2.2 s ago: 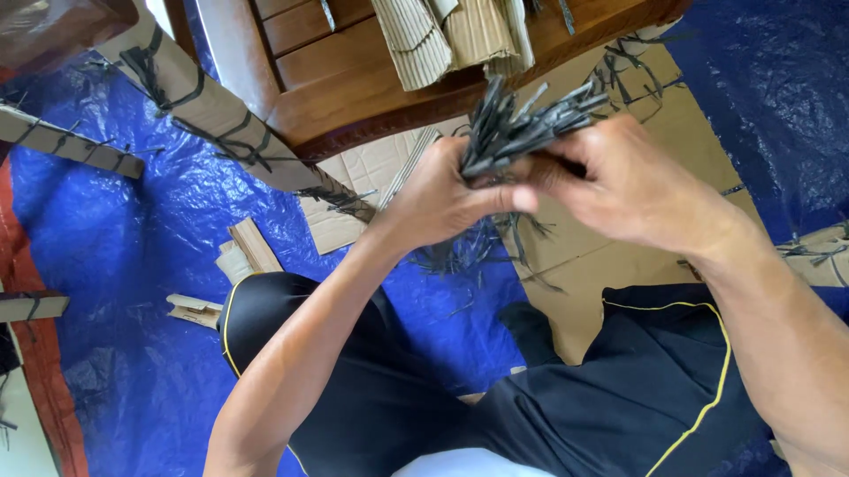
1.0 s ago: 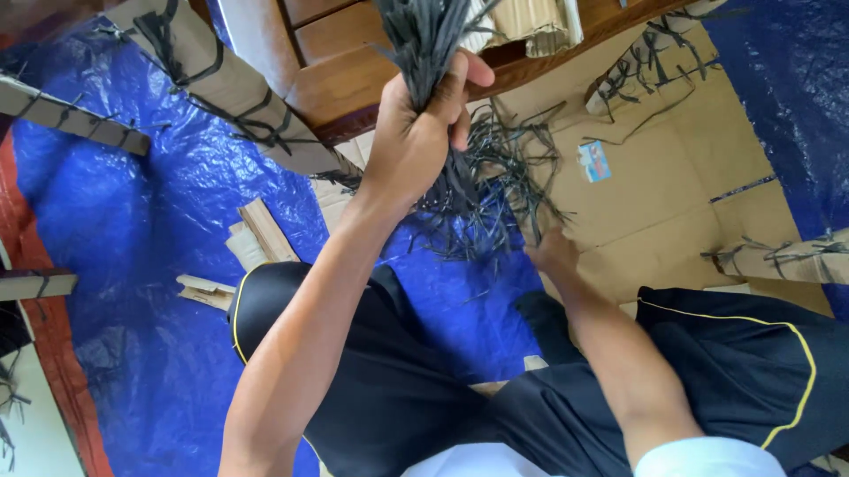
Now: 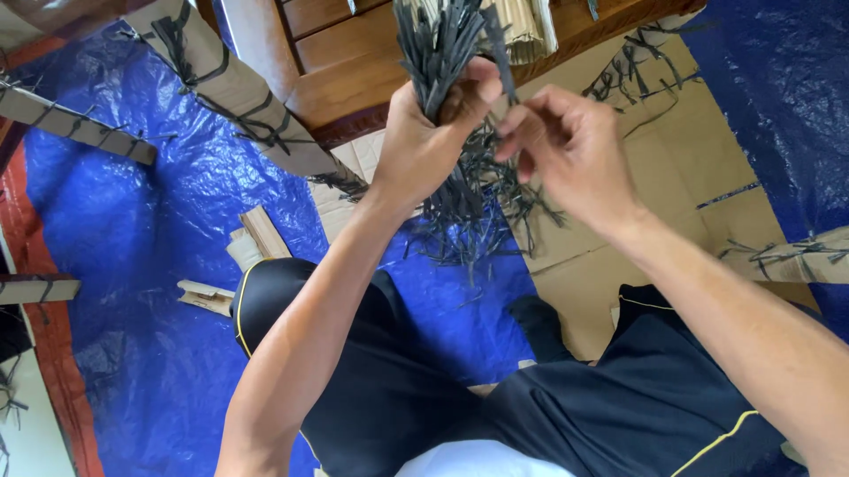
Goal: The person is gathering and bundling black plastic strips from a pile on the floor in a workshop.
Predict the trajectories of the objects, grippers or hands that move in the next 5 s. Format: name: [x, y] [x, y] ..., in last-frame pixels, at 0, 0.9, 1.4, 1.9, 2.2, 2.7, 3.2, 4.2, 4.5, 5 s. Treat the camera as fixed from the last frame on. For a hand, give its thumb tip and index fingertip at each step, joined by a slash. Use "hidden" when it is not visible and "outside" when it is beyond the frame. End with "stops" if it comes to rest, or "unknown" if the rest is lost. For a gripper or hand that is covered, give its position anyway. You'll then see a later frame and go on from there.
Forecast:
bundle of black plastic strips: [435, 86] [355, 86] [380, 86] [414, 120] [412, 128] [274, 106] [337, 107] [380, 99] [397, 108] [387, 105]
single black plastic strip: hidden hidden hidden [478, 157] [454, 162] hidden hidden hidden hidden hidden
single black plastic strip: hidden hidden hidden hidden hidden hidden hidden [522, 118] [547, 118] [555, 97]
left hand: [490, 89]/[490, 77] [376, 39]/[404, 75] [409, 68]/[420, 115] [466, 140]/[455, 141] [454, 135]/[459, 139] [308, 73]/[338, 115] [366, 90]/[381, 125] [414, 94]/[425, 102] [434, 108]/[441, 108] [415, 94]/[442, 123]
right hand: [516, 116]/[505, 130] [523, 208]/[529, 207] [491, 191]/[497, 196] [477, 163]/[483, 161] [459, 179]/[462, 172] [464, 216]/[465, 216] [496, 181]/[503, 169] [554, 112]/[540, 108] [566, 107]/[544, 108] [565, 115]/[578, 106]

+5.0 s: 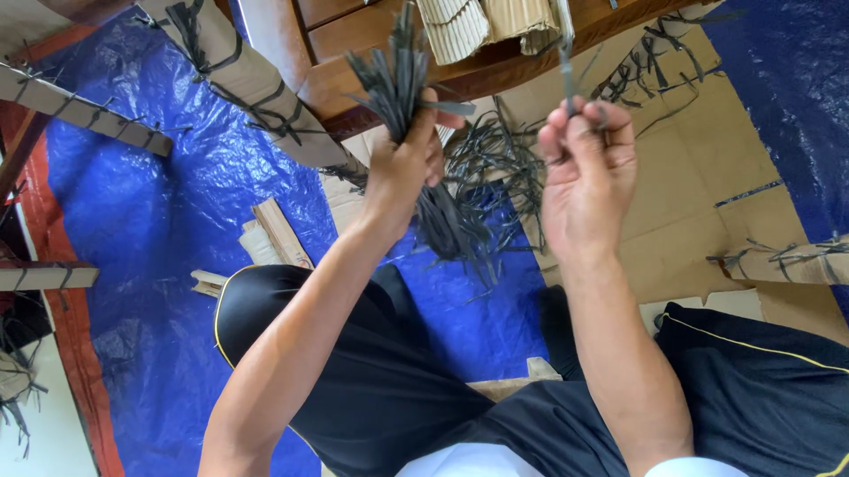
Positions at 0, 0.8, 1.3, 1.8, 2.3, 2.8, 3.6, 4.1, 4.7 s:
bundle of black plastic strips: [398, 109] [425, 141] [401, 109] [354, 106] [347, 115] [367, 112] [465, 131] [435, 130] [394, 124]
single black plastic strip: [570, 103] [481, 147] [470, 145] hidden hidden hidden hidden hidden hidden
single black plastic strip: hidden hidden hidden hidden hidden [540, 191] [528, 139] hidden hidden
left hand: [427, 98]/[454, 127] [431, 102]/[479, 114] [438, 101]/[453, 126] [385, 75]/[404, 98] [383, 98]/[390, 122] [409, 99]/[410, 115] [506, 158]/[502, 150] [460, 150]/[473, 141] [422, 129]/[433, 120]
right hand: [581, 122]/[594, 113] [499, 157]/[502, 148] [499, 160]/[502, 154] [484, 179]/[484, 170] [554, 216]/[564, 207] [550, 187]/[557, 186] [511, 159]/[506, 152] [597, 89]/[584, 101] [516, 182]/[523, 175]

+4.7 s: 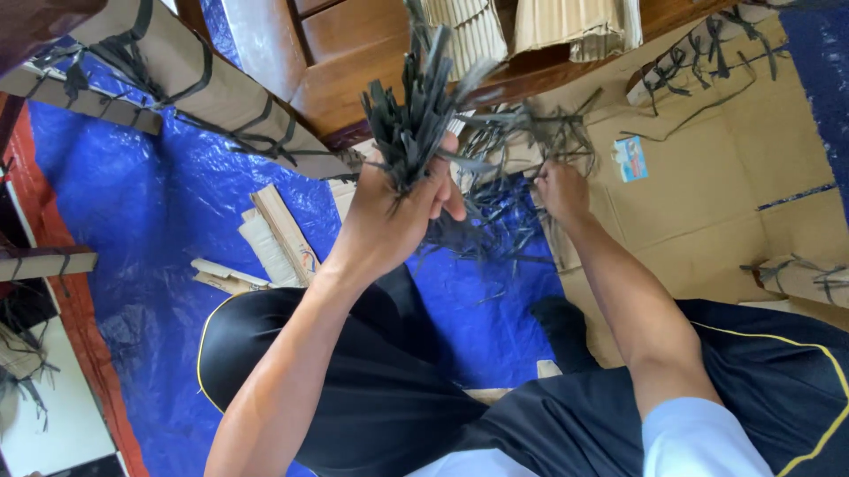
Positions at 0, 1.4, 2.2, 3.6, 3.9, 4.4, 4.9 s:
bundle of black plastic strips: [409, 152] [489, 162] [483, 153] [447, 154] [342, 135] [196, 181] [310, 132]
single black plastic strip: hidden [636, 180] [663, 171] hidden hidden hidden hidden
left hand: [443, 160]/[456, 146] [556, 184]/[569, 167] [528, 158]/[560, 178] [505, 151]/[524, 182] [402, 131]/[429, 186] [230, 132]/[296, 191] [367, 102]/[383, 168]
right hand: [536, 177]/[544, 169] [665, 131]/[674, 134] [689, 115]/[663, 129] [478, 268]/[515, 172] [472, 240]/[478, 224] [550, 167]/[554, 167] [523, 102]/[533, 102]

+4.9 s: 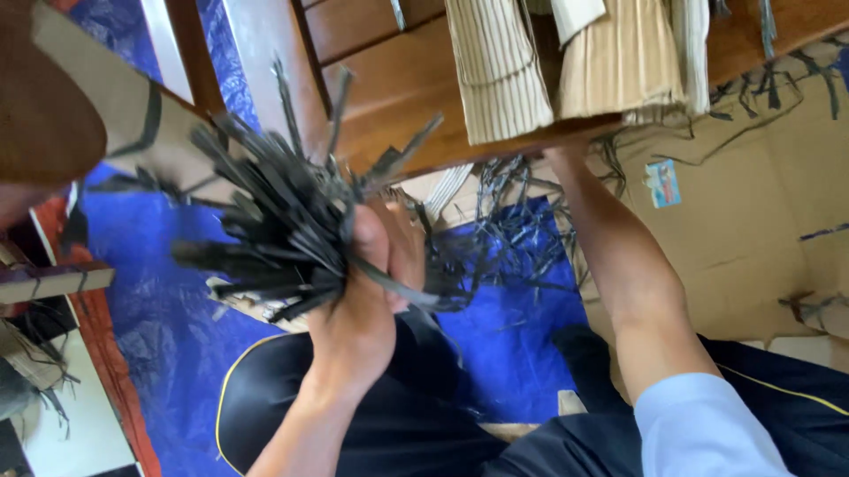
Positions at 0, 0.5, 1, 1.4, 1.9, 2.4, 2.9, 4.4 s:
bundle of black plastic strips: [308, 252] [363, 209] [564, 252] [534, 246] [519, 236] [516, 234] [528, 241] [500, 217]
single black plastic strip: hidden [560, 151] [661, 233] [649, 243] [644, 239] [682, 233] [714, 252] [665, 248]
left hand: [376, 220]/[394, 278] [417, 198]/[431, 218] [615, 307]/[612, 267] [597, 279]/[613, 265] [588, 261]/[589, 249] [586, 265]/[582, 258] [592, 275]/[586, 268] [554, 237]/[567, 232]
right hand: [539, 118]/[550, 117] [572, 155]/[573, 145] [652, 259]/[637, 236] [673, 230]/[665, 219] [652, 234]/[653, 225] [712, 221]/[684, 214] [782, 214]/[702, 208] [736, 250]/[709, 244]

